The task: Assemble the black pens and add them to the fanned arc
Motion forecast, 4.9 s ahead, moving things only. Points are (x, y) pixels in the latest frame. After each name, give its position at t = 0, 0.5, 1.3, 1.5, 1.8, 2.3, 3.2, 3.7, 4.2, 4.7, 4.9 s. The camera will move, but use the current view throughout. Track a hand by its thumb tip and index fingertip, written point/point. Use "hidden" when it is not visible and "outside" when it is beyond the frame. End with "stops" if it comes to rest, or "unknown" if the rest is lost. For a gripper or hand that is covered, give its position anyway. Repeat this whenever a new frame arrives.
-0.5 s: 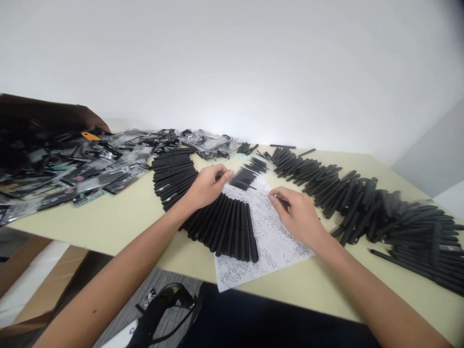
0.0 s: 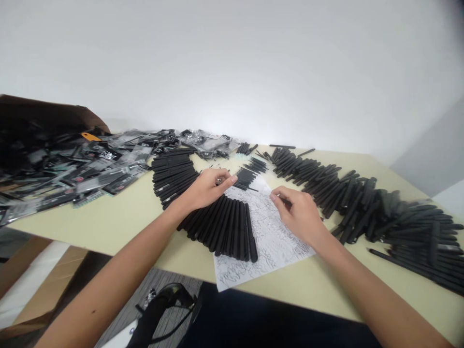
black pen with a pale label: (286, 202) (288, 198) (286, 199) (291, 208) (289, 205) (279, 190) (281, 197) (282, 192) (284, 190) stops
thin black pen refill: hidden hidden hidden hidden hidden hidden (242, 184) (246, 180) (250, 175) (246, 178) (246, 179)
left hand: (238, 179)/(230, 188) (230, 180)/(229, 182) (233, 187)/(235, 187) (231, 188)/(235, 186) (232, 186)/(235, 184) (230, 189)/(241, 190) (229, 187)/(237, 183) (232, 182)/(229, 179) (235, 186)/(236, 181) (239, 180)/(233, 176) (238, 181)/(235, 180)
right hand: (274, 196)/(272, 202) (276, 193)/(273, 190) (274, 195)/(272, 193) (270, 201)/(268, 202) (267, 201)/(264, 198) (269, 187)/(261, 180) (274, 193)/(267, 194) (277, 191)/(273, 194) (280, 187)/(279, 189) stops

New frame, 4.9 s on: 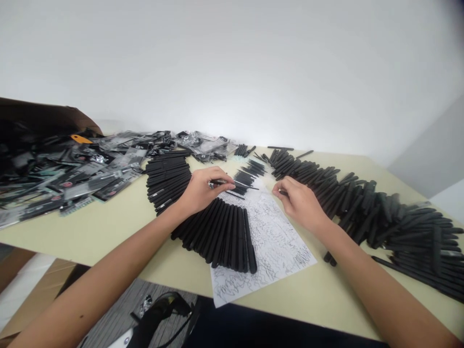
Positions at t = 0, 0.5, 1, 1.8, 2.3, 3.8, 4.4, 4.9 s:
black pen with a pale label: (285, 193) (278, 200) (276, 202) (275, 203) (274, 203) (268, 204) (269, 202) (261, 206)
thin black pen refill: (244, 185) (235, 191) (235, 195) (232, 190) (232, 191) (239, 192) (242, 189) (247, 202)
left hand: (236, 187)/(234, 185) (240, 196)/(241, 191) (242, 198)/(242, 196) (238, 192)/(238, 193) (238, 192)/(238, 194) (237, 195)/(232, 181) (229, 185)/(226, 179) (242, 199)/(239, 201)
right hand: (280, 193)/(277, 195) (268, 199)/(267, 202) (266, 200)/(264, 203) (261, 200)/(266, 209) (260, 201)/(259, 204) (257, 201)/(253, 206) (259, 198)/(255, 204) (252, 207)/(250, 202)

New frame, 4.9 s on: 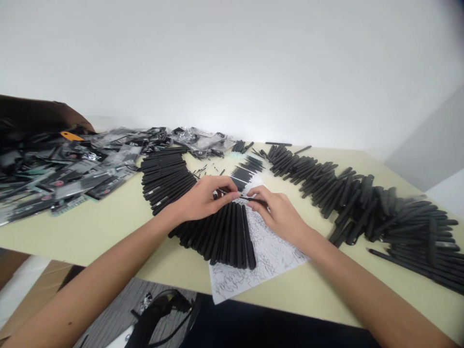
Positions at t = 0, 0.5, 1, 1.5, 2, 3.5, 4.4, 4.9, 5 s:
black pen with a pale label: (260, 202) (257, 204) (258, 202) (258, 203) (253, 206) (256, 199) (248, 203) (242, 212) (242, 207)
left hand: (239, 195)/(237, 197) (246, 200)/(240, 205) (245, 205)/(247, 196) (246, 204)/(246, 198) (244, 204)/(240, 207) (245, 198)/(242, 189) (246, 209)/(239, 204) (244, 217)/(239, 217) (245, 212)/(242, 209)
right hand: (250, 203)/(248, 198) (246, 205)/(247, 206) (250, 203)/(250, 200) (252, 203)/(250, 206) (250, 205)/(251, 216) (252, 200)/(245, 195) (251, 206)/(252, 210) (244, 215)/(248, 226) (245, 209)/(249, 222)

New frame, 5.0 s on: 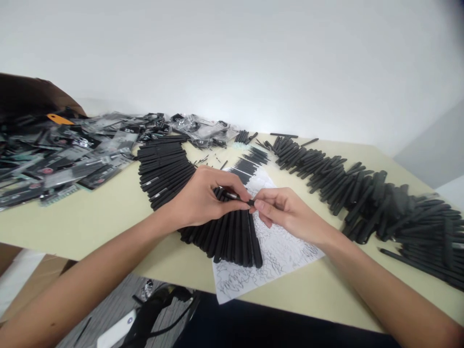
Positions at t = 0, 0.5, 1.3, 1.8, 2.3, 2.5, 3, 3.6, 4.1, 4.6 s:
black pen with a pale label: (249, 202) (246, 183) (245, 232) (242, 227) (239, 229) (241, 229) (241, 234) stops
plain black pen: hidden hidden hidden hidden hidden hidden hidden hidden (352, 184) (334, 155)
left hand: (253, 208)/(250, 204) (236, 186)/(234, 181) (213, 306)/(243, 285) (229, 284)/(253, 279) (235, 271)/(251, 272) (232, 273)/(251, 273) (232, 278)/(235, 275) (251, 187)/(246, 189) (248, 190)/(243, 190) (250, 188)/(250, 177)
right hand: (253, 204)/(257, 218) (266, 188)/(263, 186) (257, 197)/(257, 187) (247, 188)/(246, 191) (243, 191)/(243, 196) (244, 193)/(244, 195) (285, 172)/(281, 174) (338, 183)/(352, 183) (350, 187)/(360, 176) (338, 160)/(333, 162)

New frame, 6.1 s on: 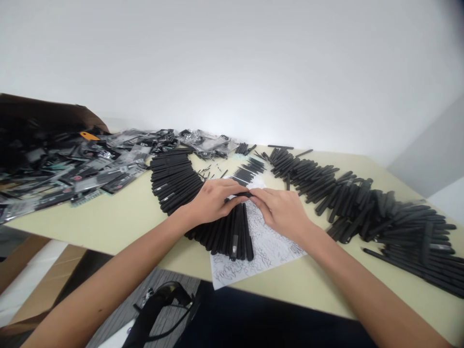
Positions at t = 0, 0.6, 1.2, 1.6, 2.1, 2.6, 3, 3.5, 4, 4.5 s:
left hand: (246, 199)/(250, 191) (241, 195)/(251, 188) (240, 198)/(242, 191) (243, 202)/(245, 196) (242, 199)/(243, 199) (242, 198)/(237, 204) (244, 197)/(244, 194) (243, 198)/(228, 206) (244, 202)/(241, 199) (246, 204)/(241, 199)
right hand: (254, 197)/(251, 196) (255, 195)/(261, 201) (253, 199)/(259, 204) (250, 200)/(253, 204) (252, 202)/(251, 205) (252, 202)/(248, 199) stops

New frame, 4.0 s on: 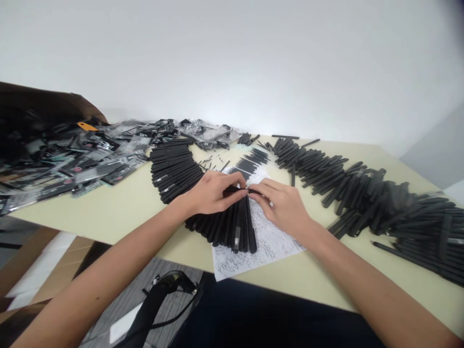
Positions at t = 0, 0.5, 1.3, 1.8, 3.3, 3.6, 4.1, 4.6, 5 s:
plain black pen: (246, 190) (246, 190) (246, 190) (245, 187) (247, 190) (247, 190) (246, 190) (235, 191) (224, 175)
thin black pen refill: hidden hidden hidden hidden hidden hidden hidden (255, 193) (253, 179)
left hand: (246, 193)/(244, 190) (248, 195)/(243, 190) (249, 195)/(242, 193) (248, 193)/(245, 188) (247, 194)/(248, 190) (248, 191)/(236, 199) (250, 197)/(249, 187) (248, 189)/(232, 201) (235, 177)/(235, 178)
right hand: (252, 193)/(248, 190) (253, 193)/(247, 191) (253, 193)/(249, 194) (255, 192)/(249, 192) (253, 195)/(252, 195) (255, 191)/(255, 195) (259, 194)/(255, 194) (263, 191)/(260, 199) (268, 183)/(264, 185)

